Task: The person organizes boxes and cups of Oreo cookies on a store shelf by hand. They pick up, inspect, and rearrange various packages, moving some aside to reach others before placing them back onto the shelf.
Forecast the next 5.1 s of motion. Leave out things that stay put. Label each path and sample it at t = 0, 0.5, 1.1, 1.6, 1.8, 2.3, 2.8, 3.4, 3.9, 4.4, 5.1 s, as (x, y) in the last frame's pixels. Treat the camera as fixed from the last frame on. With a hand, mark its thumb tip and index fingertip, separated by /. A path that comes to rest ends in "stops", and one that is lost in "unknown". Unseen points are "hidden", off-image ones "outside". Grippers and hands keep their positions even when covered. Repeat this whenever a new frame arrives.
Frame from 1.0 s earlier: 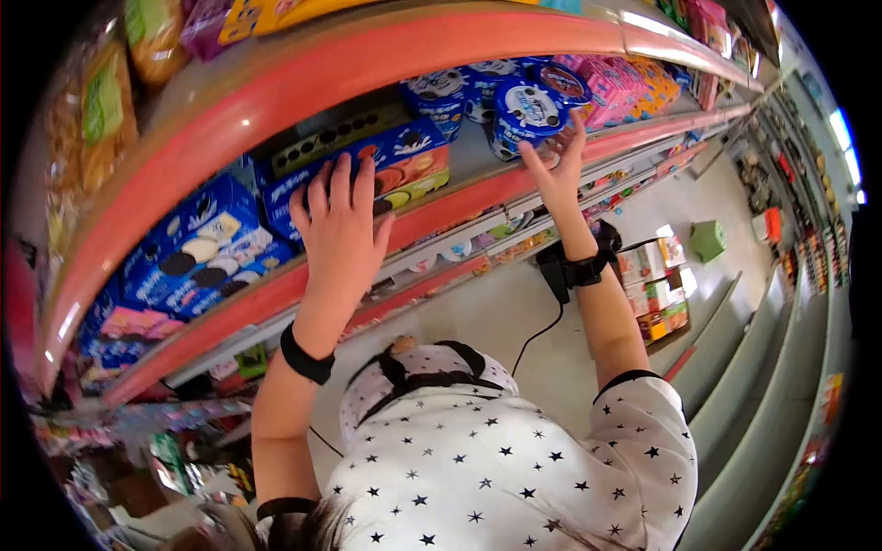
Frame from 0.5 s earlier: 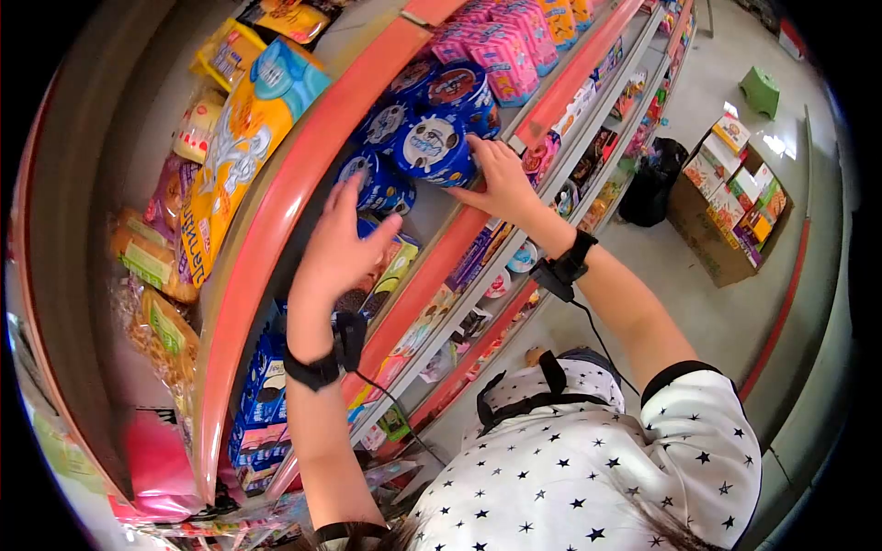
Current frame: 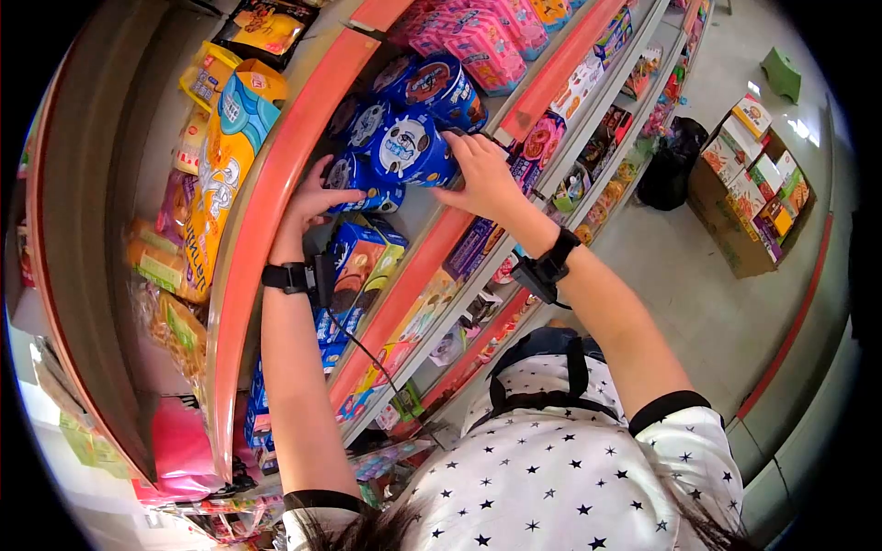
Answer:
blue Oreo cup with white lid: (353, 182) (333, 181) (339, 182) hidden hidden hidden (329, 172) (327, 163) (329, 161) (331, 159) (336, 154)
left hand: (362, 190)/(330, 155) (326, 165)/(304, 138) (330, 204)/(302, 172) (410, 134)/(370, 106) (413, 134)/(372, 109) (363, 129)/(347, 132) (306, 155)/(309, 160) (313, 153)/(311, 155) (326, 169)/(311, 147) (321, 185)/(309, 143) (335, 126)/(307, 115)
right hand: (438, 186)/(446, 129) (429, 193)/(442, 125) (466, 140)/(455, 98) (445, 117)/(427, 75) (446, 118)/(425, 77) (446, 121)/(420, 91) (445, 122)/(422, 97) (448, 124)/(425, 97) (449, 122)/(427, 97) (447, 119)/(426, 97) (448, 120)/(444, 91)

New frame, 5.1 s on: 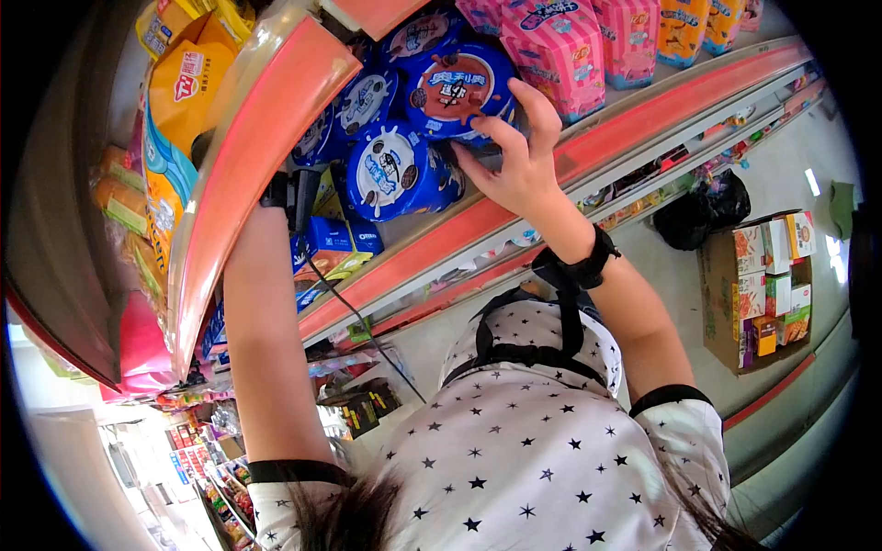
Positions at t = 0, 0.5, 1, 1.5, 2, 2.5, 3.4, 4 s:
left hand: (336, 73)/(308, 47) (368, 42)/(342, 18) (378, 22)/outside (366, 45)/(360, 33) (368, 48)/(359, 34) (382, 21)/(378, 10) (371, 41)/(369, 20) (329, 122)/(321, 83)
right hand: (465, 139)/(469, 115) (465, 141)/(465, 113) (471, 142)/(465, 114) (471, 142)/(466, 111) (457, 141)/(508, 55) (471, 155)/(509, 64) stops

